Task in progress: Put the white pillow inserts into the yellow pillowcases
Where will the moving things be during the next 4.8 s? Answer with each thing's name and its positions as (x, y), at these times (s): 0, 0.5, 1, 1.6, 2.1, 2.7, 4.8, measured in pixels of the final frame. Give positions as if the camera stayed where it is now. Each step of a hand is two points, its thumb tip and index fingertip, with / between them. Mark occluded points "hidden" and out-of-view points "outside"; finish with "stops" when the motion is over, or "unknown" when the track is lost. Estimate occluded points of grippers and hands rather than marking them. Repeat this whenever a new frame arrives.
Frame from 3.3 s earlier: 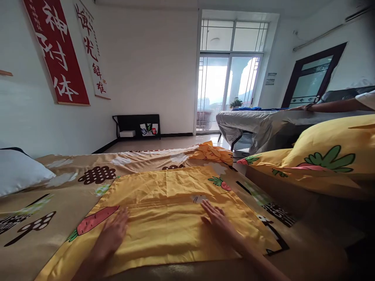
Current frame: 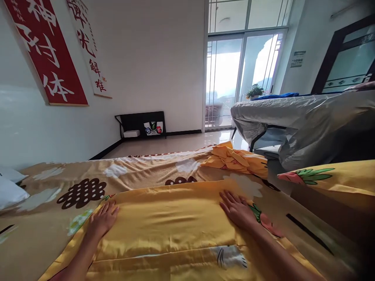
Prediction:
left hand: (115, 209)/(112, 202) (148, 202)/(147, 193) unknown
right hand: (223, 202)/(222, 192) (191, 200)/(189, 191) (218, 194)/(216, 185) (217, 195)/(218, 185) (181, 209)/(178, 199) (212, 238)/(205, 221) (221, 217)/(221, 204)

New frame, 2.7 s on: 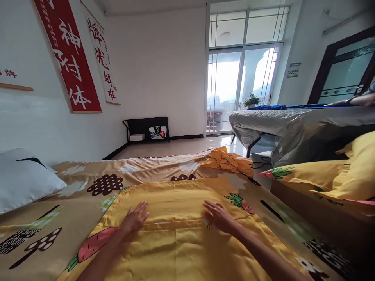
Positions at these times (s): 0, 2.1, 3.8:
left hand: (146, 211)/(148, 202) (129, 212)/(129, 203) (137, 188)/(133, 183)
right hand: (205, 212)/(201, 203) (213, 201)/(214, 193) (213, 183)/(215, 177)

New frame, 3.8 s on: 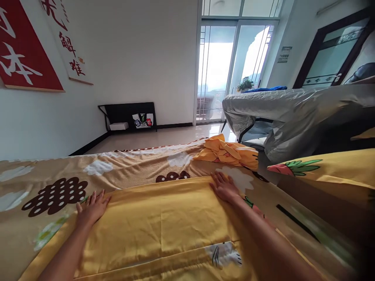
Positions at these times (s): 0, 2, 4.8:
yellow carrot-print pillowcase: (163, 242) (163, 252) hidden
left hand: (108, 197)/(103, 190) (151, 220)/(155, 204) unknown
right hand: (212, 183)/(213, 174) outside outside

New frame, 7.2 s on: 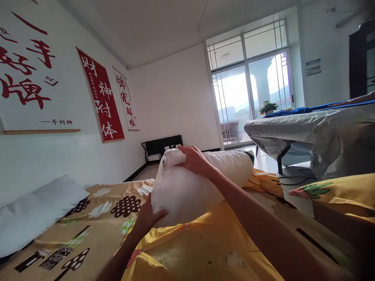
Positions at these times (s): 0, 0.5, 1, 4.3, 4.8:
yellow carrot-print pillowcase: (196, 248) (196, 248) (196, 248) (132, 228) (135, 236)
white pillow insert: (196, 184) (198, 182) (201, 184) (208, 222) hidden
left hand: (167, 209)/(160, 192) (172, 185)/(170, 180) unknown
right hand: (176, 162)/(177, 158) (187, 172)/(177, 167) (171, 231)/(174, 190) (159, 233)/(158, 229) unknown

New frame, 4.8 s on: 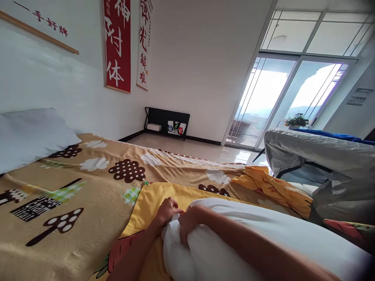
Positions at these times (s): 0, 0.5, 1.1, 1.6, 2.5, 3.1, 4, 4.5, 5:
yellow carrot-print pillowcase: (151, 219) (155, 219) (152, 218) (155, 229) outside outside outside outside outside
white pillow insert: hidden hidden (269, 260) (277, 261) outside outside outside outside outside
left hand: (183, 210)/(179, 213) (180, 214)/(179, 215) (173, 209)/(172, 210) (179, 211)/(176, 216) (166, 213)/(168, 212) (169, 254)/(170, 255) outside outside outside

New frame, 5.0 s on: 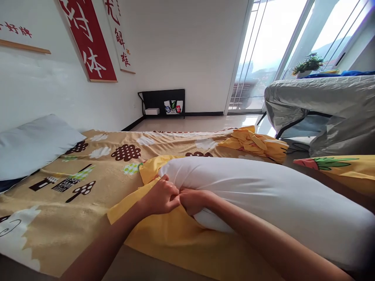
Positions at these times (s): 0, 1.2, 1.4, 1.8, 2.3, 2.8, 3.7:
yellow carrot-print pillowcase: (164, 230) (159, 215) (159, 216) (159, 216) (154, 216) (154, 218) (154, 221)
white pillow insert: (258, 201) (255, 198) (246, 193) (242, 197) (238, 197) stops
left hand: (177, 199)/(169, 203) (175, 241)/(185, 229) unknown
right hand: (184, 211)/(182, 212) (208, 213)/(198, 209) (199, 213)/(192, 212) (200, 222)/(196, 225) (195, 219)/(189, 222) (188, 222)/(186, 224) (185, 221)/(180, 220)

